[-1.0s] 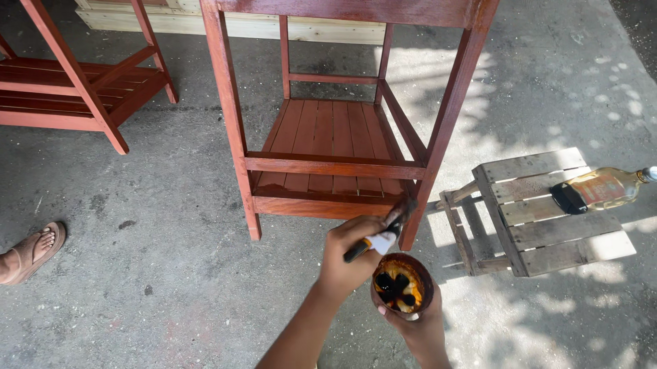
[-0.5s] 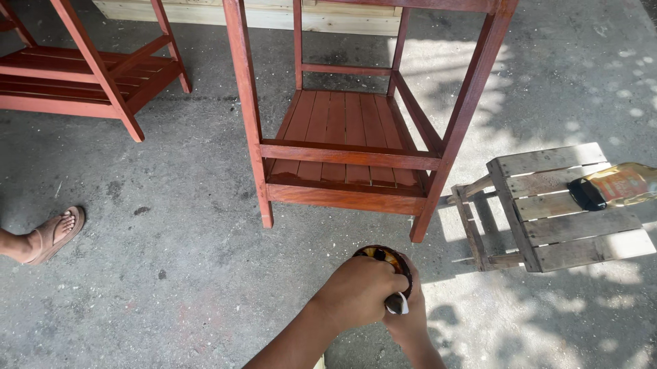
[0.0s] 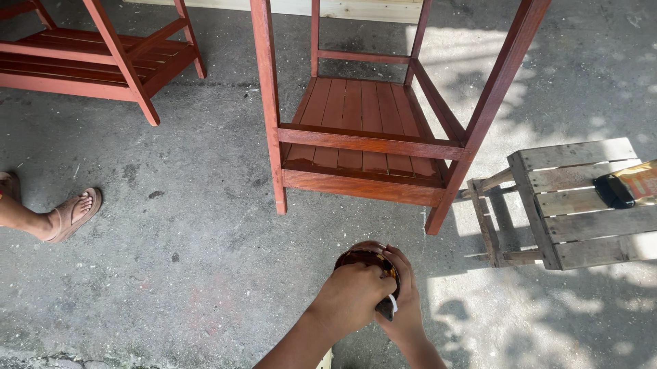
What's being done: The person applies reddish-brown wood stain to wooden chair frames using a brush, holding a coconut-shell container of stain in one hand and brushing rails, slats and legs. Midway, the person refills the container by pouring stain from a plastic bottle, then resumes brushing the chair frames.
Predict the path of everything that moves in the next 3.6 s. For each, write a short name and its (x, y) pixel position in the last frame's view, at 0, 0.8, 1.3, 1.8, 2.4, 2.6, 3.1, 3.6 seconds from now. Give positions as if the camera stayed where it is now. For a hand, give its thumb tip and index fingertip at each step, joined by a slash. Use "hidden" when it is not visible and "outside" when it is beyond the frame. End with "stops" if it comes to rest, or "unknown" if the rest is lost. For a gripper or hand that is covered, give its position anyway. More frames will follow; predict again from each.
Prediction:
dark-handled paintbrush: (386, 304) (327, 280) (269, 263) (300, 220) (314, 228) (308, 219) (309, 218) (302, 234)
round brown stain container: (370, 269) (382, 278) (366, 274) (387, 243) (379, 218) (383, 219) (380, 227) (382, 222)
left hand: (372, 302)/(381, 292) (333, 288)/(324, 277) (275, 269)/(263, 261) (322, 239)/(321, 233) (334, 241)/(331, 235) (330, 234)/(328, 225) (329, 234)/(327, 224) (326, 245)/(323, 240)
right hand: (367, 299)/(387, 251) (362, 301)/(393, 264) (351, 298)/(381, 261) (368, 263)/(397, 236) (361, 238)/(390, 212) stops

